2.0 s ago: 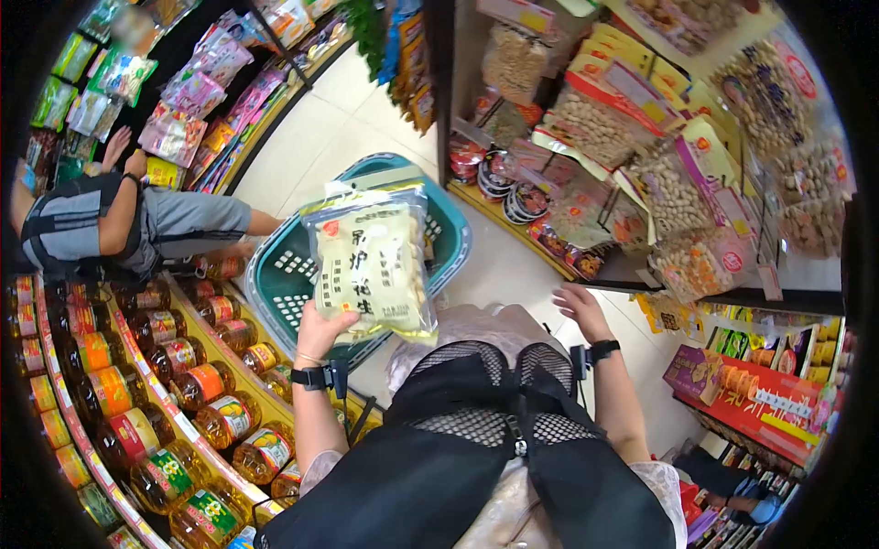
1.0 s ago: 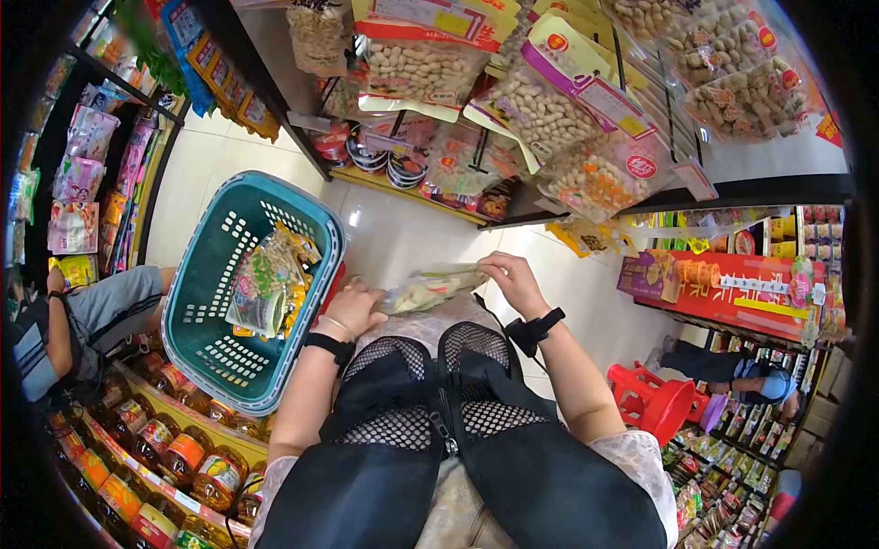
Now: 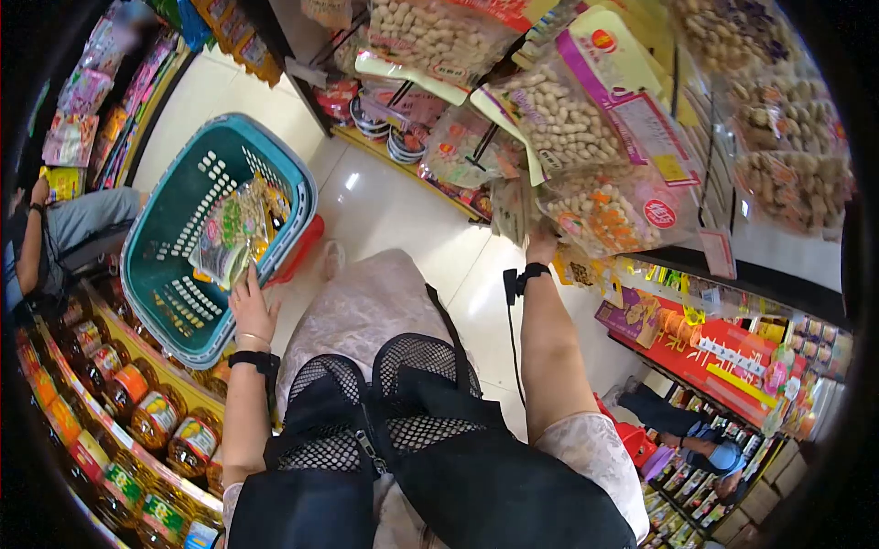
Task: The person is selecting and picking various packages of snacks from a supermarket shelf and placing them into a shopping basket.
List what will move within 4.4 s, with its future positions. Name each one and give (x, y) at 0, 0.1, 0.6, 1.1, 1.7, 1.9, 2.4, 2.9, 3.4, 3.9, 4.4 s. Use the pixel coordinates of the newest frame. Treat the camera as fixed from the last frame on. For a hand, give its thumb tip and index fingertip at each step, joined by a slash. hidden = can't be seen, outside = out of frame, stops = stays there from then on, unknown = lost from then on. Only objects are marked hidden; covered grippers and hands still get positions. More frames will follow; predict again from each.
sunflower seed bag: (220, 257) (220, 257) (220, 257) (220, 257) (220, 257) (220, 257) (220, 257) (208, 259) (137, 316) (232, 301) (381, 290)
right hand: (541, 227)/(538, 219) (535, 222)/(535, 218) (532, 226)/(532, 223) (549, 222)/(547, 214) (531, 248)/(549, 248) (496, 277)/(502, 268) (449, 339)/(456, 333) (438, 332)/(445, 325) (382, 281)/(383, 263) (297, 291)/(264, 263) (435, 281)/(415, 269)

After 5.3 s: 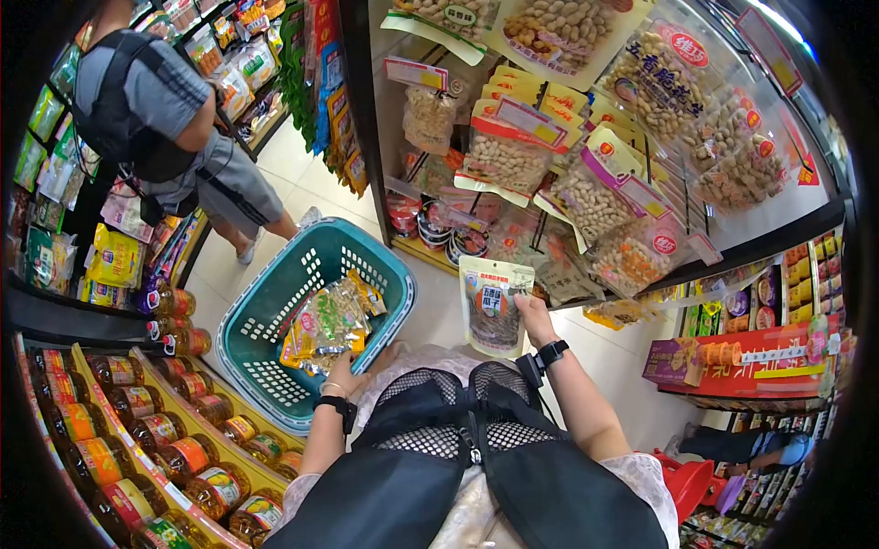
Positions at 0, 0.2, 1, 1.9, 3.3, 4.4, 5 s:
sunflower seed bag: (494, 306) (497, 301) (469, 248) hidden (468, 218) stops
clear peanut bag with green lettering: (327, 318) (327, 318) (327, 318) (327, 318) (291, 313) (551, 300) (538, 296)
left hand: (371, 375)/(355, 354) (370, 373)/(356, 352) (377, 362)/(363, 349) (371, 356)/(359, 349) (258, 335)/(264, 323) (407, 351)/(391, 320) (380, 365)/(361, 350)
right hand: (515, 293)/(507, 291) (512, 290)/(506, 288) (489, 234)/(485, 233) (489, 273)/(487, 278) (461, 316)/(462, 302) (595, 297)/(586, 292) (586, 292)/(578, 287)

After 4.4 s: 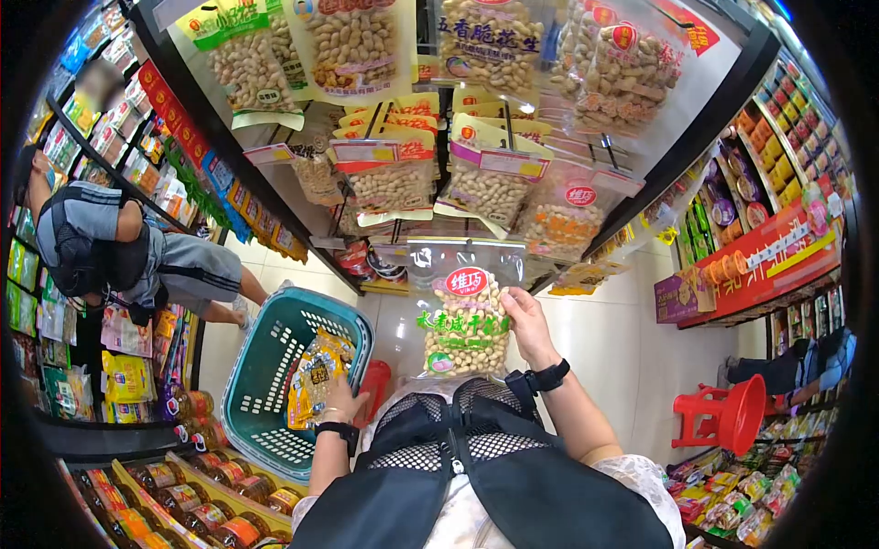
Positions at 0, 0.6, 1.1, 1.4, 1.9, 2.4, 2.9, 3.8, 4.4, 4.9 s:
clear peanut bag with green lettering: (466, 310) (453, 310) (447, 314) (348, 284) (240, 139) (248, 146) (375, 294) (490, 344) (485, 308) (469, 284)
left hand: (364, 391)/(343, 368) (351, 409)/(333, 400) (352, 411)/(333, 403) (350, 413)/(334, 407) (347, 414)/(327, 408) (346, 410)/(327, 406) (346, 401)/(329, 391) (348, 396)/(333, 388) (351, 394)/(337, 386) (353, 388)/(335, 376)
right hand: (503, 294)/(496, 291) (490, 293)/(486, 289) (479, 297)/(474, 294) (373, 263)/(374, 255) (216, 103)/(229, 98) (231, 117)/(240, 113) (396, 281)/(400, 275) (505, 333)/(509, 330) (498, 295)/(503, 294) (483, 274)/(484, 273)

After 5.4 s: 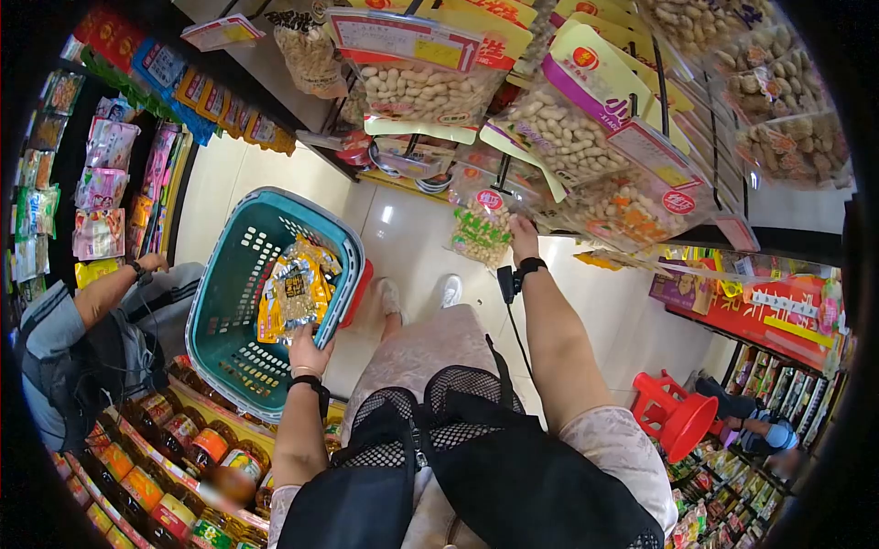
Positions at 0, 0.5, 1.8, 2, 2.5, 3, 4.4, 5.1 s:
clear peanut bag with green lettering: (485, 220) (474, 256) (507, 298) (503, 315) (536, 342) (575, 365) (605, 368) (416, 360)
left hand: (331, 337)/(315, 323) (330, 344)/(312, 329) (324, 365)/(305, 353) (327, 367)/(306, 352) (332, 374)/(309, 356) (222, 291)/(160, 259) (199, 146)/(149, 88) (373, 400)/(361, 318)
right hand: (509, 213)/(508, 211) (502, 248)/(497, 245) (557, 304)/(548, 288) (559, 310)/(550, 292) (603, 333)/(588, 314) (639, 355)/(621, 330) (648, 374)/(646, 353) (486, 350)/(469, 332)

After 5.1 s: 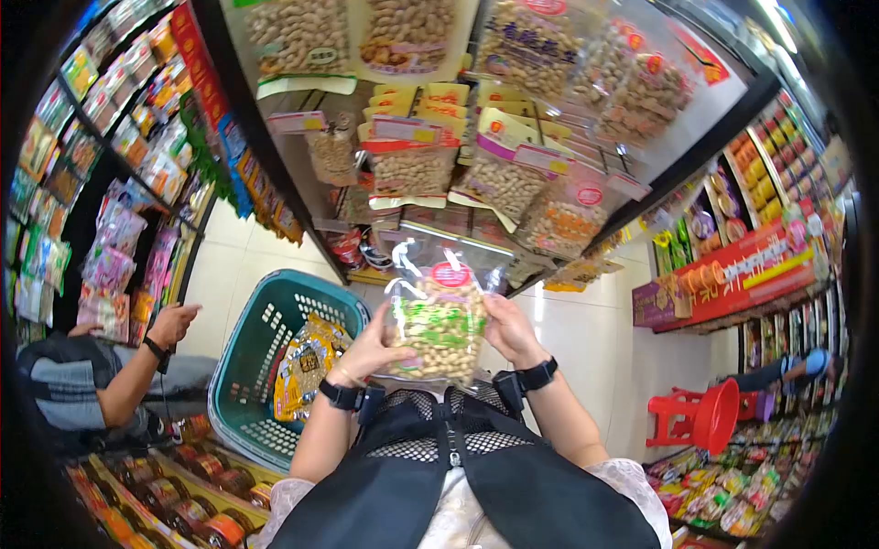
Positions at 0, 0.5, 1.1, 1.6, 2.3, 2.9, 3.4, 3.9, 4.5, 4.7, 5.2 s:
clear peanut bag with green lettering: (439, 316) (398, 326) (445, 347) (520, 391) (539, 405) (540, 395) (537, 393) (534, 396) (524, 392) (522, 387) (534, 402)
left hand: (414, 350)/(395, 297) (378, 353)/(367, 314) (423, 386)/(402, 328) (506, 449)/(493, 404) (518, 465)/(510, 425) (522, 453)/(508, 413) (517, 451)/(506, 413) (518, 452)/(504, 412) (512, 453)/(503, 414) (509, 452)/(499, 415) (513, 460)/(502, 425)
right hand: (486, 296)/(471, 291) (424, 367)/(429, 325) (472, 385)/(470, 346) (549, 429)/(538, 396) (561, 444)/(554, 414) (576, 419)/(564, 397) (577, 414)/(562, 393) (575, 414)/(560, 395) (566, 412)/(553, 393) (567, 414)/(555, 395) (568, 423)/(558, 402)

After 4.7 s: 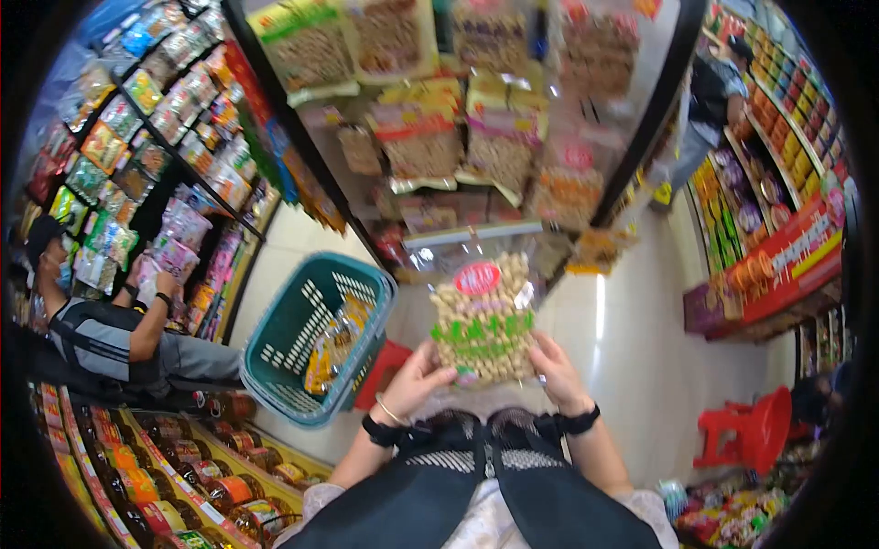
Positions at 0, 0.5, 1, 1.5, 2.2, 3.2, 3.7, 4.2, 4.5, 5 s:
clear peanut bag with green lettering: (481, 310) (495, 330) (480, 320) (489, 325) (488, 341) (501, 350) (496, 360) (484, 370) (477, 369) (463, 372)
left hand: (458, 369)/(457, 334) (463, 382)/(462, 350) (460, 372)/(459, 342) (469, 377)/(468, 345) (469, 385)/(467, 356) (478, 393)/(475, 365) (474, 384)/(470, 360) (463, 389)/(459, 367) (462, 393)/(457, 369) (444, 406)/(437, 374)
right hand: (534, 353)/(528, 337) (537, 365)/(532, 346) (528, 358)/(516, 342) (533, 363)/(521, 346) (531, 374)/(521, 356) (539, 382)/(530, 367) (531, 378)/(518, 372) (519, 384)/(507, 380) (514, 386)/(502, 380) (492, 404)/(484, 385)

